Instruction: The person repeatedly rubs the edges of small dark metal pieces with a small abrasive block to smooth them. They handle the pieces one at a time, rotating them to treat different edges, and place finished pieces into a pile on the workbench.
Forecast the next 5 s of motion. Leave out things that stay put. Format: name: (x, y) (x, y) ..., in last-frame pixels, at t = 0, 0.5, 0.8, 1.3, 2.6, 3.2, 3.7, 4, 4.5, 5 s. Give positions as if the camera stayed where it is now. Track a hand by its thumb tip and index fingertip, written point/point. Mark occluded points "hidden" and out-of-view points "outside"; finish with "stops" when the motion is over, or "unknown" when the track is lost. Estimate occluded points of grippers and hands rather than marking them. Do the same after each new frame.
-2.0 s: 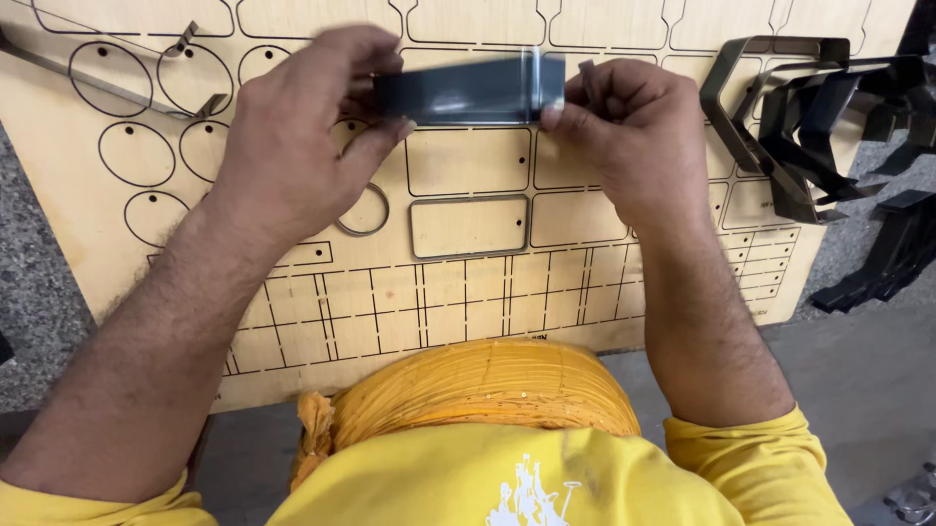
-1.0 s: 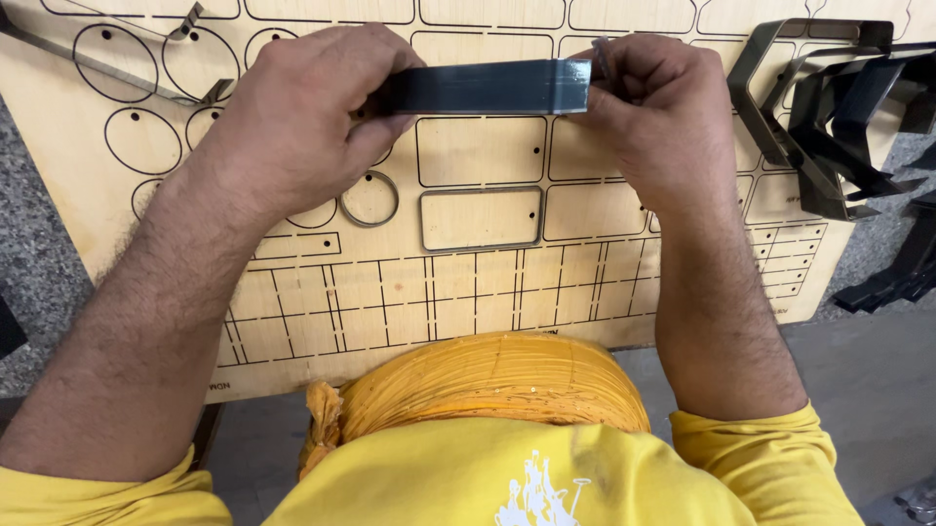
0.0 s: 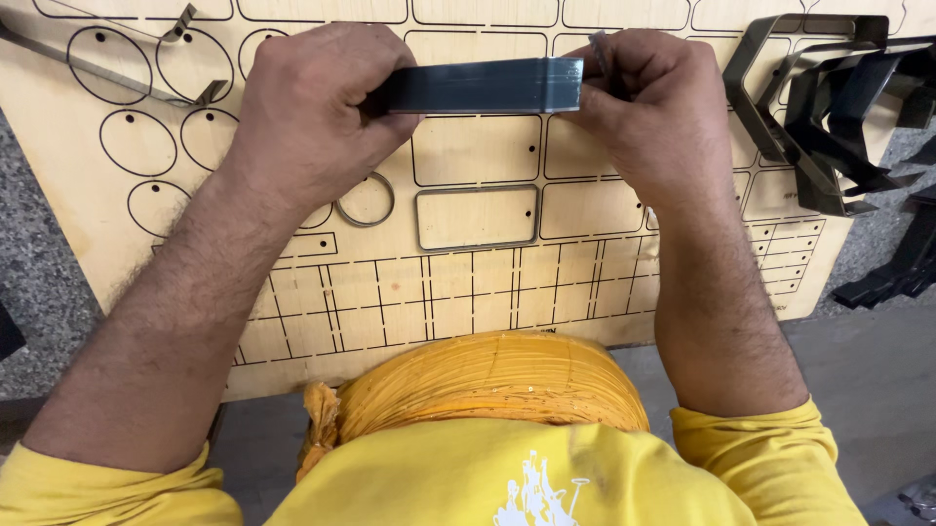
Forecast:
bent dark steel strip: (480, 85) (482, 82) (479, 83) (480, 84) (475, 74) (477, 72) (471, 22) (478, 46) (489, 50) (493, 50)
slim brown abrasive stick: (601, 54) (663, 47) (707, 42) (695, 29) (701, 63) (669, 38) (643, 17) (627, 4) (620, 17) (619, 18)
left hand: (412, 111)/(394, 87) (407, 105)/(391, 86) (414, 104)/(387, 85) (409, 101)/(391, 88) (404, 97)/(387, 80) (424, 127)/(428, 74) (364, 74)/outside (413, 74)/(382, 24) (406, 75)/(394, 30) (411, 76)/(400, 34)
right hand: (553, 84)/(565, 73) (593, 62)/(570, 34) (525, 93)/(541, 75) (513, 97)/(542, 85) (519, 49)/(526, 39) (576, 65)/(590, 54) (562, 21)/(581, 30) (570, 33)/(569, 33) (568, 56)/(573, 45) (573, 62)/(576, 47)

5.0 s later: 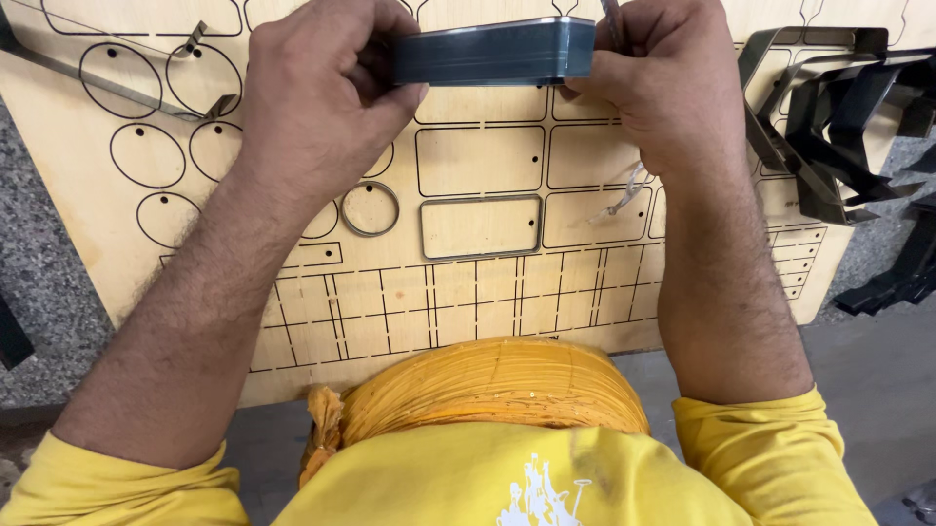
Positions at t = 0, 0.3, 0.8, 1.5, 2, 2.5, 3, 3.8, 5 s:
bent dark steel strip: (493, 54) (489, 55) (488, 58) (483, 61) (475, 61) (474, 63) (480, 60) (602, 23) outside
slim brown abrasive stick: (614, 22) (611, 24) (606, 27) (641, 90) (666, 135) (665, 133) (493, 95) (569, 200) (584, 192)
left hand: (414, 79)/(404, 39) (412, 78)/(402, 42) (420, 77)/(410, 51) (416, 66)/(408, 69) (419, 74)/(405, 70) (416, 65)/(405, 67) (417, 56)/(400, 65) (575, 64)/(565, 37) unknown
right hand: (571, 65)/(573, 50) (570, 67)/(572, 52) (566, 71)/(569, 60) (566, 103)/(547, 88) (543, 81)/(505, 60) (553, 88)/(503, 64) (534, 87)/(497, 85) (597, 216)/(582, 189) (604, 196)/(596, 187)

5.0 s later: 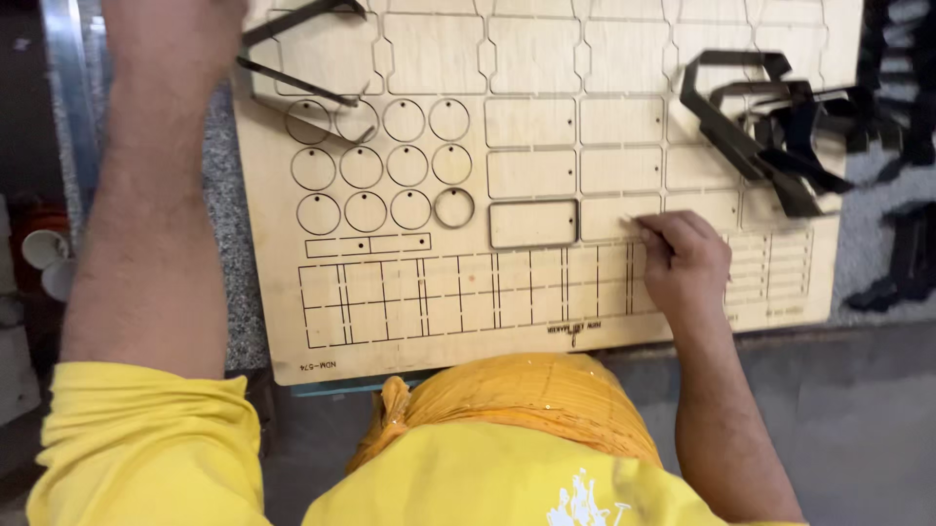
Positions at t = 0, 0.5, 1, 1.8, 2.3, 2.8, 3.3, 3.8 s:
bent dark steel strip: hidden (512, 165) (547, 126) (556, 114) (561, 120) stops
slim brown abrasive stick: (632, 221) (644, 206) (623, 128) (634, 120) stops
right hand: (648, 223)/(642, 216) (644, 212)/(646, 201) (603, 135)/(617, 136) (616, 119)/(622, 135) (621, 125)/(619, 132) stops

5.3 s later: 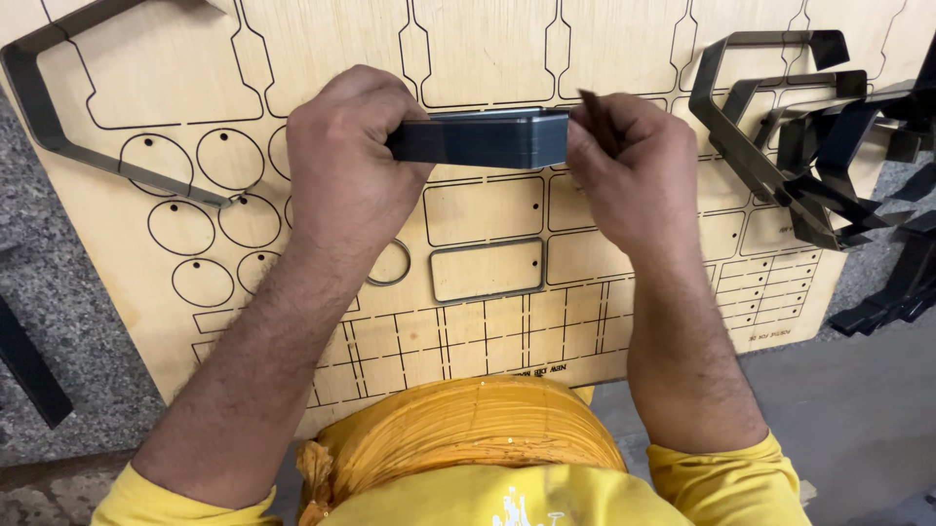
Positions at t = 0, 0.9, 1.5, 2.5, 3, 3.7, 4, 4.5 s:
bent dark steel strip: (480, 140) (484, 149) (489, 150) (431, 191) (464, 135) (490, 148) (495, 183) (496, 190)
slim brown abrasive stick: (598, 117) (626, 176) (646, 218) (623, 242) (628, 254) (616, 142) stops
left hand: (429, 126)/(418, 126) (421, 130)/(416, 127) (423, 134)/(417, 129) (401, 271)/(421, 199) (408, 161)/(381, 172) (423, 200)/(394, 105) (419, 197)/(417, 169) (424, 193)/(423, 167)
right hand: (565, 119)/(569, 119) (527, 166)/(493, 128) (534, 170)/(501, 133) (594, 247)/(592, 220) (592, 247)/(595, 224) (572, 154)/(577, 164) (581, 155)/(573, 158) (569, 152)/(574, 159)

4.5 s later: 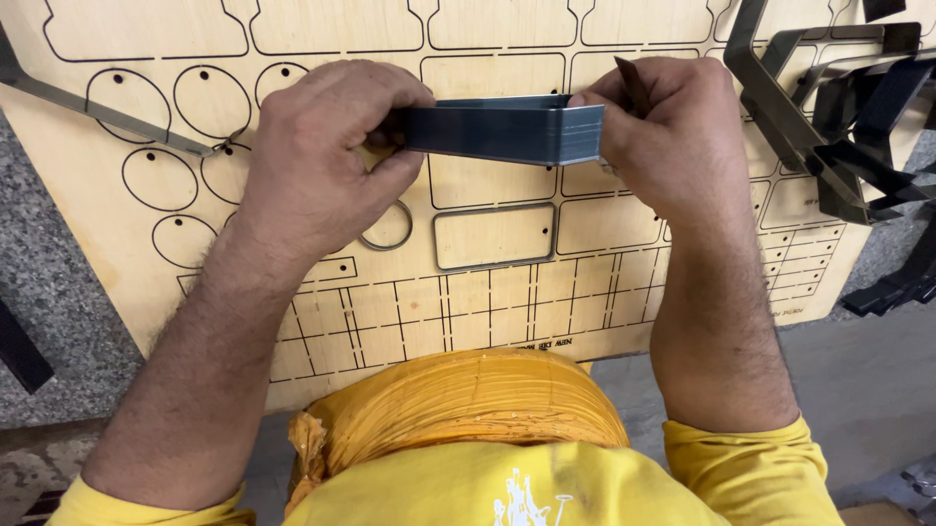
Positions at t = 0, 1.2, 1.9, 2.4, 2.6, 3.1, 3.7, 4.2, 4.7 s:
bent dark steel strip: (500, 131) (495, 130) (508, 142) (509, 144) (509, 144) (514, 140) (470, 70) outside (845, 75)
slim brown abrasive stick: (632, 83) (629, 74) (731, 76) (725, 67) (725, 66) (529, 93) (644, 258) (622, 244) (623, 242)
left hand: (423, 133)/(422, 101) (425, 150)/(424, 105) (432, 157)/(432, 118) (439, 157)/(434, 120) (441, 157)/(436, 120) (436, 154)/(428, 124) (429, 109)/outside outside outside
right hand: (578, 92)/(583, 101) (578, 92)/(586, 98) (547, 118)/(530, 108) (536, 121)/(526, 111) (541, 125)/(528, 116) (521, 86)/(537, 83) (617, 264)/(625, 246) (601, 248)/(608, 231) (610, 248)/(617, 232)

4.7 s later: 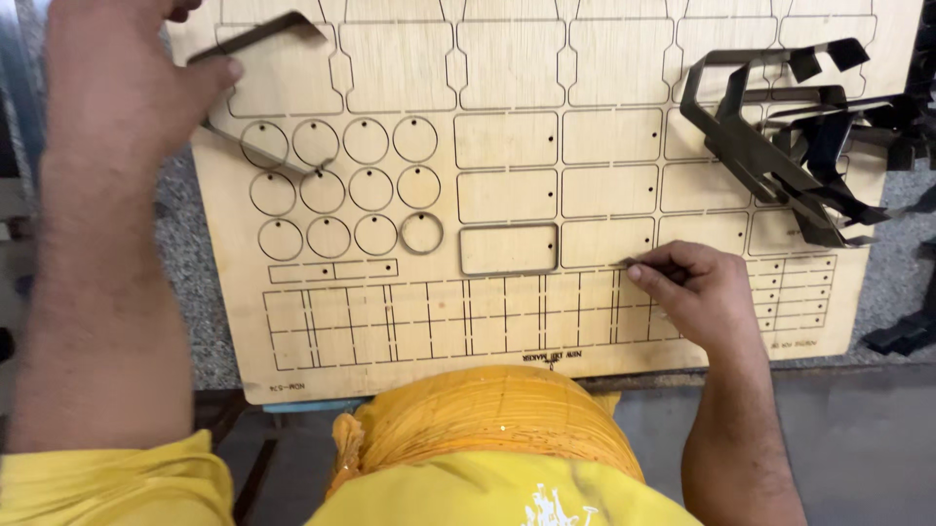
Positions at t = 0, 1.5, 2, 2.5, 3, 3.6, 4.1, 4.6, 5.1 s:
bent dark steel strip: (208, 120) (536, 150) (539, 153) (539, 151) (535, 150) (536, 151) (540, 149) stops
slim brown abrasive stick: (643, 266) (639, 140) (634, 136) (635, 134) (630, 133) (625, 133) hidden hidden hidden
left hand: (222, 65)/(197, 10) (488, 166)/(488, 132) (493, 163)/(486, 134) (491, 161)/(485, 135) (494, 158)/(490, 142) (506, 152)/(489, 146) stops
right hand: (634, 270)/(639, 260) (613, 140)/(608, 149) (612, 136)/(607, 143) (611, 131)/(606, 136) (607, 130)/(601, 137) (603, 132)/(603, 139) (578, 166)/(564, 158) (587, 160)/(578, 171) (595, 162)/(579, 170)

